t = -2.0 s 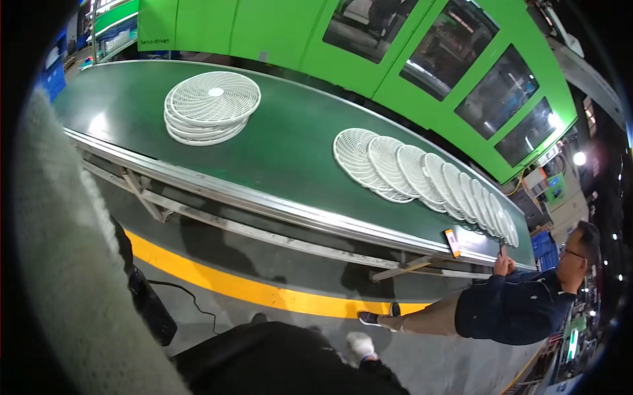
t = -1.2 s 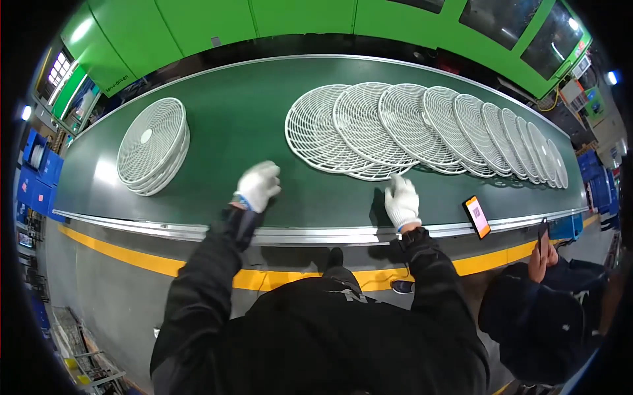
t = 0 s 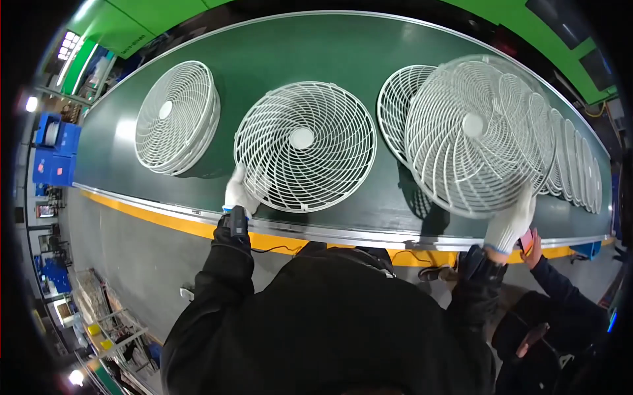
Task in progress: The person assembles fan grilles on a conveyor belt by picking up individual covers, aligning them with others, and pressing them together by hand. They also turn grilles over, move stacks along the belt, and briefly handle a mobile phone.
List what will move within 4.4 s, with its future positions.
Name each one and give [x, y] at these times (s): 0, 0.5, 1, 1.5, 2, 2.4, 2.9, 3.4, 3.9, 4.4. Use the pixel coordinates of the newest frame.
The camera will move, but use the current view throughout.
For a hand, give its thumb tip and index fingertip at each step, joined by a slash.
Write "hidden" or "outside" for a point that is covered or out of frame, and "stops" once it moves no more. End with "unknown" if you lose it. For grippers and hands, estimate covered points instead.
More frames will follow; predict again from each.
white round fan grille: [479, 135] [324, 151] stops
blue mobile phone: hidden [503, 261] [503, 261] [460, 301] [435, 262] [410, 235] [301, 215] [205, 230] hidden hidden
left hand: [242, 163]/[252, 159] [241, 122]/[262, 117] [431, 260]/[419, 274] [441, 252]/[441, 253] [419, 211]/[428, 200] [393, 188]/[406, 185] [304, 179]/[316, 170] [233, 198]/[250, 192] [255, 266]/[264, 263] [259, 272]/[268, 269]
right hand: [521, 191]/[524, 182] [360, 211]/[351, 190] [465, 313]/[455, 299] [459, 298]/[450, 290] [444, 264]/[420, 251] [413, 273]/[409, 270] [323, 221]/[339, 181] [239, 238]/[256, 203] [292, 252]/[304, 241] [323, 263]/[339, 252]

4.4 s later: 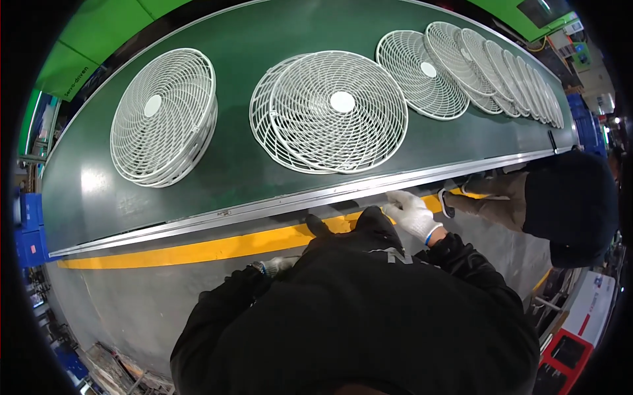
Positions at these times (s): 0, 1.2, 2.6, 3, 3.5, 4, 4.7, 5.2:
white round fan grille: [312, 115] [305, 122] [317, 133] stops
white round fan grille: [338, 111] [334, 113] [478, 158] [438, 113] [319, 93] [319, 112] [421, 51] [457, 69]
left hand: [305, 262]/[310, 257] [260, 146]/[255, 143] [246, 120]/[245, 111] [321, 75]/[318, 71] [259, 123]/[254, 109] [252, 139]/[250, 127] [228, 150]/[223, 147] [233, 152]/[224, 150]
right hand: [385, 210]/[390, 199] [392, 116]/[388, 106] [512, 216]/[508, 207] [506, 131]/[503, 119] [400, 106]/[389, 95] [391, 129]/[385, 110] [479, 92]/[475, 85] [500, 125]/[498, 119]

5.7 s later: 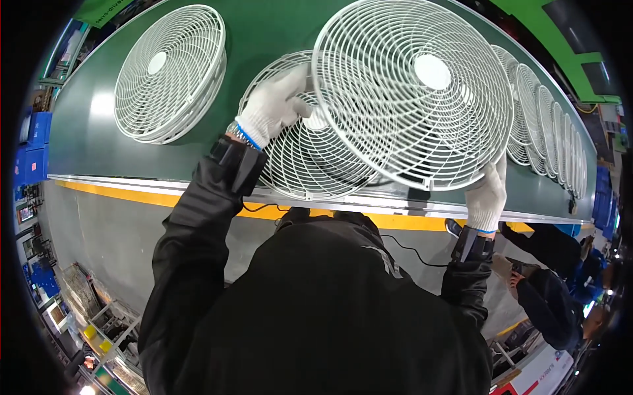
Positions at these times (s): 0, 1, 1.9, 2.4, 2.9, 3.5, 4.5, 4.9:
white round fan grille: [414, 91] [493, 152] [403, 87] [382, 98] [393, 92] [391, 97] [359, 79] [309, 118]
left hand: [304, 74]/[313, 69] [289, 125]/[287, 110] [294, 0]/outside [275, 27]/[285, 28] [264, 18]/[297, 20] [269, 16]/[303, 24] [246, 51]/[258, 37] [237, 135]/[232, 113]
right hand: [494, 164]/[498, 141] [518, 224]/[522, 212] [531, 113]/[519, 116] [488, 133]/[483, 142] [491, 130]/[489, 141] [491, 125]/[492, 141] [473, 101]/[462, 87] [398, 141]/[394, 120]

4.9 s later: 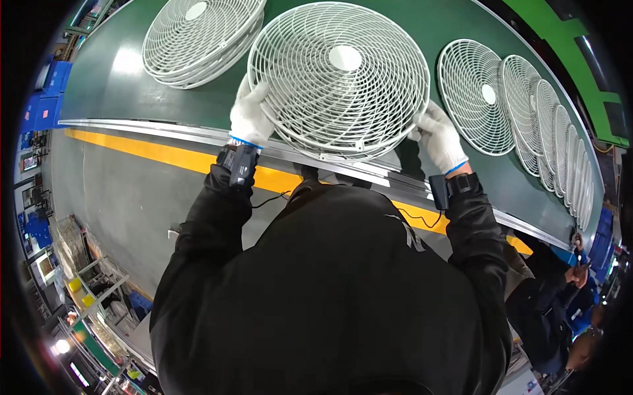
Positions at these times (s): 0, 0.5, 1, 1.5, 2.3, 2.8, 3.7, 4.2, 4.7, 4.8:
white round fan grille: [338, 94] [338, 94] [344, 93] [343, 92] [340, 90] [333, 92] [340, 95] [341, 95] [364, 80] [371, 82]
white round fan grille: [339, 76] [344, 83] [344, 88] [343, 88] [342, 87] [339, 88] [343, 91] [343, 91] [370, 73] [377, 75]
left hand: [265, 80]/[264, 61] [269, 92]/[271, 77] [272, 99]/[274, 84] [273, 101]/[269, 89] [270, 110]/[267, 104] [264, 111]/[267, 103] [270, 115]/[268, 106] [272, 112]/[271, 100] [268, 79]/[283, 77] [280, 84]/[295, 82]
right hand: [422, 114]/[419, 96] [400, 136]/[415, 118] [400, 139]/[415, 121] [398, 136]/[412, 117] [413, 111]/[417, 114] [403, 113]/[405, 117] [412, 118]/[415, 119] [417, 113]/[416, 113] [449, 94]/[441, 101] [453, 105]/[446, 108]

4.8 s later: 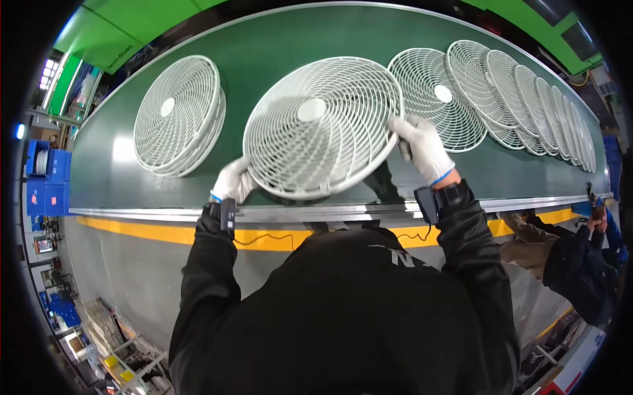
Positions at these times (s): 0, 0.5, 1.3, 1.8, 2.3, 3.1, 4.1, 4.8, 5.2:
white round fan grille: [322, 129] [336, 106] [354, 117] [369, 132] [383, 122] [358, 117] [260, 117] [277, 114] [261, 109]
white round fan grille: [321, 123] [340, 88] [353, 97] [367, 114] [383, 120] [358, 114] [259, 112] [277, 111] [261, 105]
stack of white fan grilles: [179, 117] [179, 117] [179, 117] [179, 117] [179, 117] [179, 117] [179, 117] [269, 118] [269, 119]
left hand: [249, 157]/[261, 151] [223, 108]/[233, 89] [264, 87]/[270, 73] [309, 101]/[308, 86] [294, 110]/[306, 110] [293, 148]/[294, 134] [239, 154]/[234, 150] [299, 141]/[282, 110] [276, 154]/[261, 130]
right hand: [392, 123]/[391, 127] [430, 137]/[439, 109] [462, 109]/[463, 93] [456, 115]/[472, 77] [473, 112]/[465, 112] [458, 165]/[450, 162] [437, 210]/[435, 207] [470, 192]/[471, 188] [474, 194]/[476, 189]

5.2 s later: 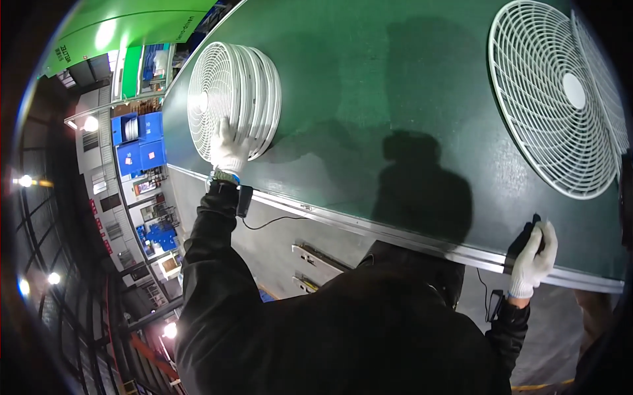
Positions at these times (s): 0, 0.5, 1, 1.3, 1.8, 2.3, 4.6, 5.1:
white round fan grille: [218, 103] [218, 103] [218, 103] [217, 100] [216, 98] [212, 97] [268, 98] [268, 98]
white round fan grille: [213, 102] [213, 102] [213, 102] [211, 100] [210, 99] [204, 97] [264, 99] [264, 99]
stack of white fan grilles: [239, 103] [239, 103] [237, 104] [238, 102] [237, 101] [230, 105] [288, 101] [288, 101]
white round fan grille: [556, 99] [556, 99] [556, 99] [556, 99] [556, 99] [556, 99] [479, 128] [479, 95]
left hand: [249, 138]/[226, 119] [288, 125]/[283, 101] [285, 121]/[273, 95] [280, 122]/[267, 98] [273, 120]/[256, 99] [246, 116]/[242, 107] [423, 165]/[423, 147] [391, 78]/[378, 73]
right hand: [538, 230]/[546, 221] [539, 245]/[546, 235] unknown

